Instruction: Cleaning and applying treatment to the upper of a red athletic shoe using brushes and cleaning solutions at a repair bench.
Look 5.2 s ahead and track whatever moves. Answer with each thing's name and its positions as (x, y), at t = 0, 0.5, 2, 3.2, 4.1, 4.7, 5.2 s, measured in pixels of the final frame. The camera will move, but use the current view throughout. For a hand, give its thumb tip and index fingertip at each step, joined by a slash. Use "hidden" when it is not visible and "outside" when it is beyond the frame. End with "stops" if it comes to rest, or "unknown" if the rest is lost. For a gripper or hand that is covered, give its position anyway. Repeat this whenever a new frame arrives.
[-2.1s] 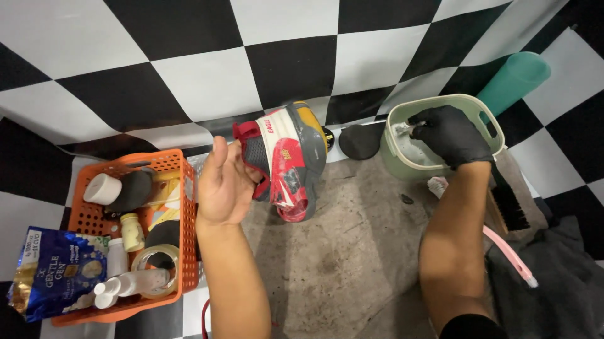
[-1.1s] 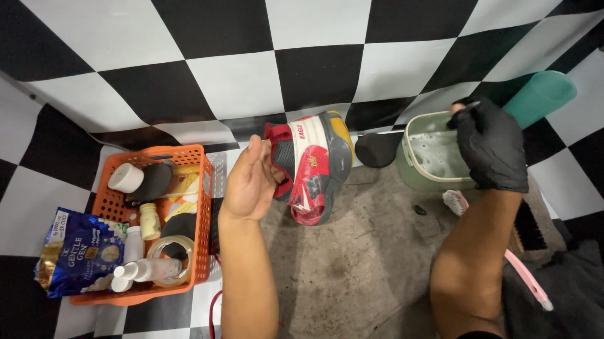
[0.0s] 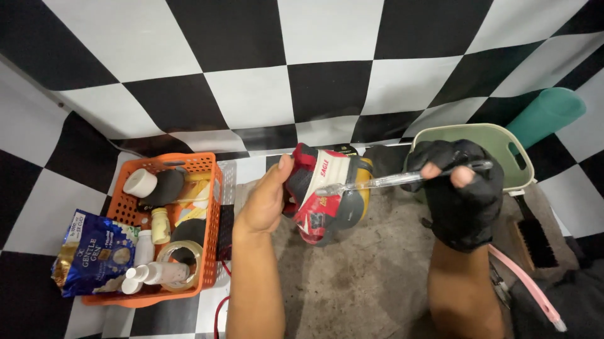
red, grey and white athletic shoe: (327, 191) (329, 190) (325, 186) (322, 180) (326, 190) (325, 209) (322, 224)
clear toothbrush: (401, 178) (395, 161) (382, 155) (382, 166) (395, 147) (475, 123) (451, 147)
left hand: (286, 156)/(322, 164) (279, 148)/(326, 158) (267, 144)/(318, 148) (261, 139)/(316, 145) (289, 153)/(319, 157) (303, 187)/(301, 202) (302, 202)/(284, 212)
right hand: (455, 173)/(435, 175) (446, 159)/(432, 158) (432, 150)/(417, 147) (433, 159)/(422, 151) (446, 132)/(432, 136) (508, 102)/(488, 118) (460, 125)/(460, 141)

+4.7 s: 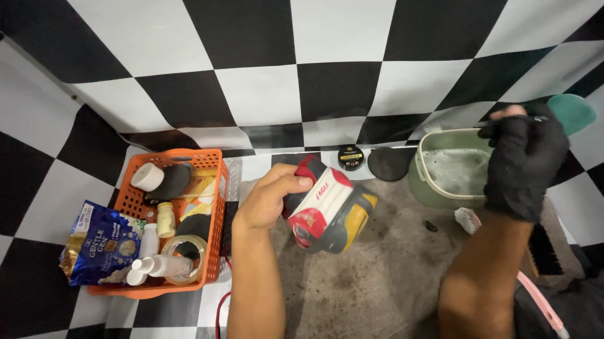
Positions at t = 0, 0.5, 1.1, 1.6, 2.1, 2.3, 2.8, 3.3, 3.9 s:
red, grey and white athletic shoe: (329, 204) (326, 219) (326, 208) (323, 180) (331, 182) (331, 180) (332, 179) (331, 176) (324, 166)
clear toothbrush: (481, 123) (456, 147) hidden hidden (423, 170) (411, 161) (421, 154) (419, 145) (389, 161)
left hand: (309, 181)/(306, 197) (307, 197)/(289, 206) (302, 183)/(298, 186) (292, 149)/(301, 152) (294, 142)/(325, 151) (292, 140)/(324, 150) (291, 137)/(319, 139) (285, 133)/(325, 142) (275, 129)/(310, 124)
right hand: (515, 103)/(495, 118) (466, 125)/(466, 142) (489, 124)/(479, 135) unknown

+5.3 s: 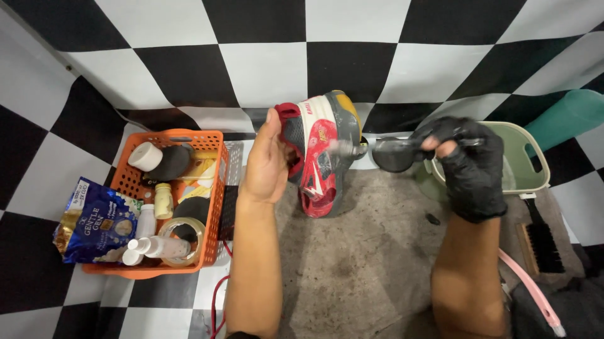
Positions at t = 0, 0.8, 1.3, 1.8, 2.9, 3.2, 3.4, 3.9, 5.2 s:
clear toothbrush: (404, 145) (371, 165) (362, 159) (361, 166) (456, 147) (474, 124) (479, 130) (466, 142) (427, 147)
left hand: (271, 113)/(306, 108) (267, 111)/(302, 102) (267, 107)/(302, 98) (263, 108)/(299, 99) (258, 110)/(297, 101) (249, 109)/(304, 104) (244, 107)/(309, 101) (242, 109)/(313, 99) (307, 148)/(313, 133)
right hand: (438, 146)/(426, 145) (390, 154)/(384, 161) (383, 152)/(378, 154) (381, 159)/(377, 165) (460, 126)/(465, 145) (494, 102)/(485, 121) (498, 105)/(494, 125) (476, 115)/(475, 134) (487, 146)/(467, 145)

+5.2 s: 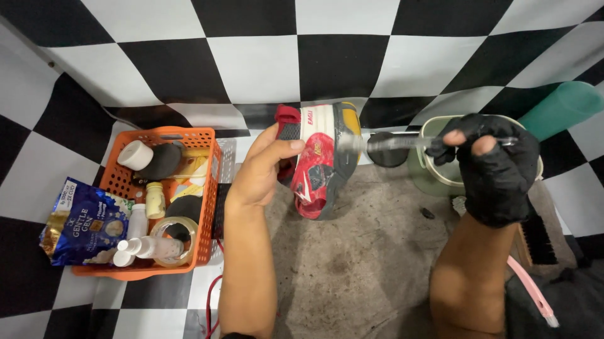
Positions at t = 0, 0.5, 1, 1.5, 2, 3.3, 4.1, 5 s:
red, grey and white athletic shoe: (318, 157) (315, 154) (311, 153) (309, 153) (306, 150) (311, 165) (305, 155) (295, 148)
clear toothbrush: (420, 142) (416, 144) (402, 161) (402, 153) (399, 153) (451, 145) (395, 180) (367, 168)
left hand: (298, 145)/(305, 130) (296, 148)/(299, 131) (296, 147)/(297, 129) (291, 145)/(293, 128) (285, 141)/(288, 125) (287, 141)/(289, 137) (290, 136)/(291, 125) (276, 132)/(275, 123)
right hand: (480, 140)/(460, 140) (465, 144)/(442, 141) (449, 152)/(428, 147) (447, 151)/(428, 145) (442, 149)/(424, 145) (460, 121)/(460, 143) (442, 171)/(419, 167) (403, 151)/(388, 151)

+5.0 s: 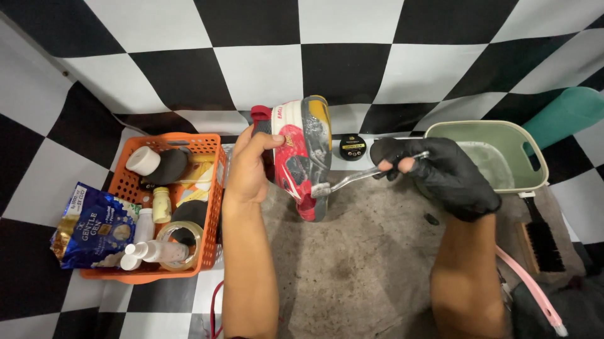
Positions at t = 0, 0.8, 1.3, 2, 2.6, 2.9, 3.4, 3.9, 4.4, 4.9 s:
red, grey and white athletic shoe: (297, 153) (282, 152) (281, 153) (303, 158) (313, 167) (312, 168) (309, 165) (314, 165) (321, 167) (330, 169)
clear toothbrush: (368, 173) (353, 172) (352, 174) (389, 137) (407, 139) (408, 145) (403, 136) (400, 141) (406, 125) (395, 163)
left hand: (279, 139)/(278, 129) (260, 124)/(258, 126) (261, 118)/(260, 126) (284, 131)/(284, 128) (300, 149)/(301, 140) (301, 148)/(302, 140) (302, 146)/(299, 142) (315, 148)/(307, 143) (315, 147)/(315, 143) (278, 126)/(317, 124)
right hand: (403, 157)/(389, 156) (382, 146)/(373, 150) (379, 150)/(370, 155) (422, 128)/(419, 132) (463, 132)/(442, 130) (466, 130)/(446, 134) (451, 124)/(436, 129) (457, 119)/(441, 126) (454, 123)/(443, 130) (446, 139)/(425, 139)

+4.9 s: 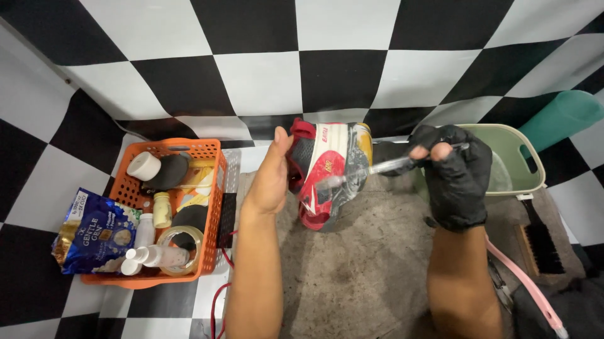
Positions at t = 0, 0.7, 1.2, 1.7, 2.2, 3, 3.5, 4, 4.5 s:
red, grey and white athletic shoe: (328, 171) (318, 157) (312, 153) (308, 152) (307, 147) stops
clear toothbrush: (391, 165) (358, 170) (334, 178) (363, 168) (347, 176) (341, 172) (341, 180) (348, 158) (369, 151)
left hand: (277, 130)/(315, 127) (260, 124)/(302, 114) (255, 122)/(293, 105) (257, 120)/(295, 104) (251, 116)/(295, 97) (246, 115)/(300, 101) (243, 115)/(297, 101) (239, 117)/(294, 103) (245, 121)/(295, 105)
right hand: (440, 141)/(420, 142) (380, 163)/(372, 163) (351, 177)/(345, 177) (389, 159)/(379, 160) (371, 163)/(366, 165) (360, 165)/(354, 167) (349, 178)/(351, 175) (372, 165)/(367, 163) (405, 146)/(394, 145)

